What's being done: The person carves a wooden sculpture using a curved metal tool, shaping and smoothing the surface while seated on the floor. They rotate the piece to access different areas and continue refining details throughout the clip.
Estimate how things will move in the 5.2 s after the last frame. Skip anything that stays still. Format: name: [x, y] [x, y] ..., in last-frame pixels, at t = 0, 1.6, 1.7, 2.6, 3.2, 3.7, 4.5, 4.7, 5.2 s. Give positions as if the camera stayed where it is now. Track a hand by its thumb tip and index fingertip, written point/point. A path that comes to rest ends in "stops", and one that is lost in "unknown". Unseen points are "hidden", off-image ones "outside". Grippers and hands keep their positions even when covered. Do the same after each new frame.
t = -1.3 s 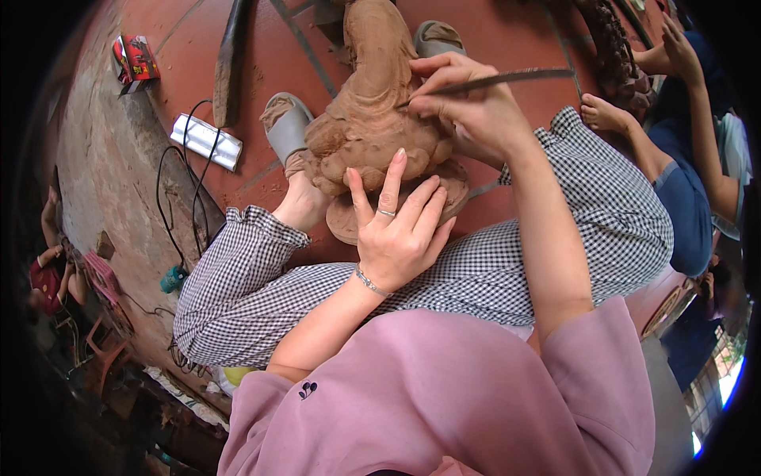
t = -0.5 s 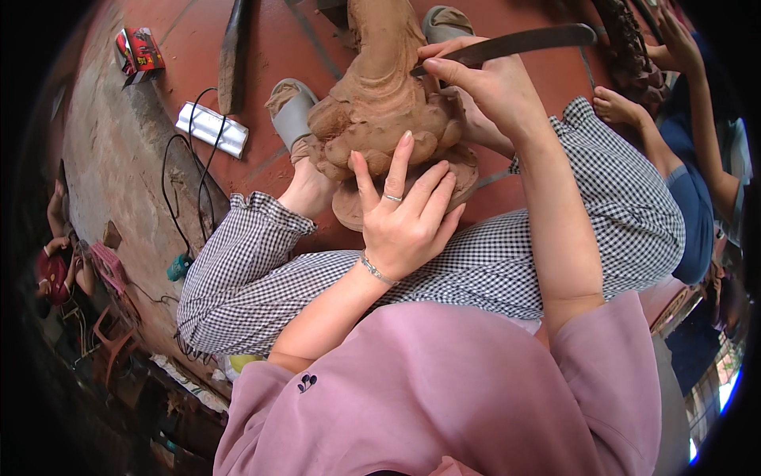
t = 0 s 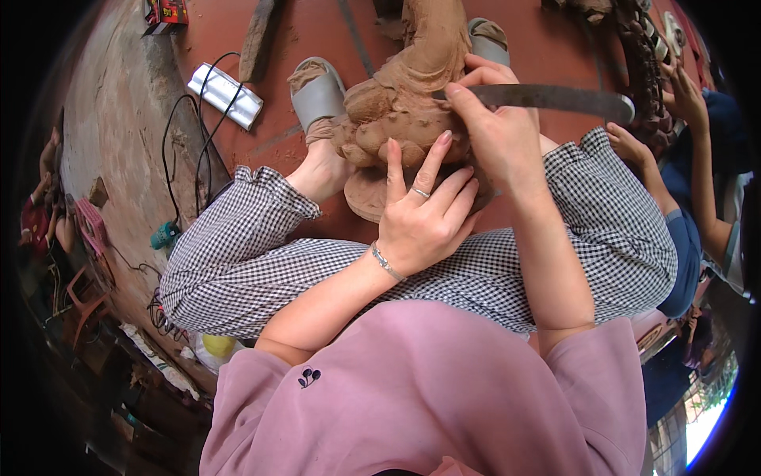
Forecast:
curved flat metal carving blade: [533, 96] [535, 85] [530, 88] [416, 38] [354, 40] [413, 69] [378, 68] [410, 81] [409, 37]
light brown wooden statue with lotus base: [414, 93] [417, 94] [415, 96] hidden hidden [413, 105] [418, 93] [423, 92] [412, 73]
right hand: [440, 91]/[447, 91] [450, 87]/[454, 85] [446, 89]/[451, 86] [418, 88]/[406, 75] [420, 78]/[401, 70] [427, 94]/[414, 87] [413, 97]/[406, 84] [421, 100]/[412, 84] [425, 84]/[413, 73]

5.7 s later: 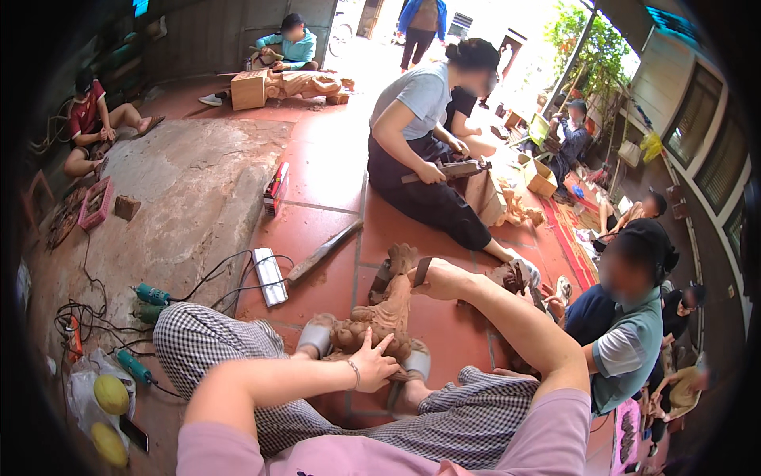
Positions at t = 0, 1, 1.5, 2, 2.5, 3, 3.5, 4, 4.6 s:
curved flat metal carving blade: [421, 273] [455, 282] [441, 320] [432, 315] [432, 319] [439, 315] [438, 316] [441, 314] [433, 312]
light brown wooden statue with lotus base: [383, 319] [387, 317] [378, 337] stops
left hand: [385, 381]/[396, 366] [375, 413]/[380, 409] stops
right hand: [415, 292]/[419, 285] [415, 315]/[414, 316] [407, 325]/[411, 330] [400, 324]/[404, 329] [399, 325]/[404, 327] [403, 324]/[407, 327] [405, 323]/[406, 323] [406, 317]/[409, 320] [398, 317]/[404, 319]

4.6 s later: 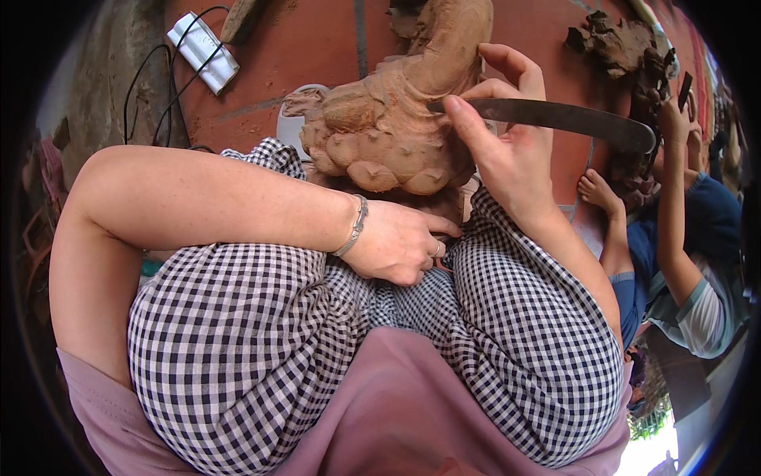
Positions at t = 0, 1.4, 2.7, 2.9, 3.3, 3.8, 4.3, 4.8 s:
curved flat metal carving blade: [547, 114] [522, 178] [536, 164] [530, 166] [532, 160] [554, 163] [531, 182] [370, 178]
light brown wooden statue with lotus base: [410, 98] [411, 99] [412, 99] [411, 99] [410, 101] [411, 100] [414, 101] [432, 98]
left hand: [401, 273]/[402, 263] [408, 274]/[407, 263] [407, 272]/[405, 261] [408, 272]/[407, 262] [408, 272]/[407, 263] [408, 273]/[407, 264] [445, 275]/[465, 272] [410, 168]/[421, 144]
right hand: [453, 103]/[467, 105] [448, 134]/[448, 122] [451, 128]/[454, 114] [453, 128]/[455, 118] [447, 127]/[448, 111] [457, 124]/[457, 107] [474, 132]/[484, 117] [417, 169]/[422, 103]

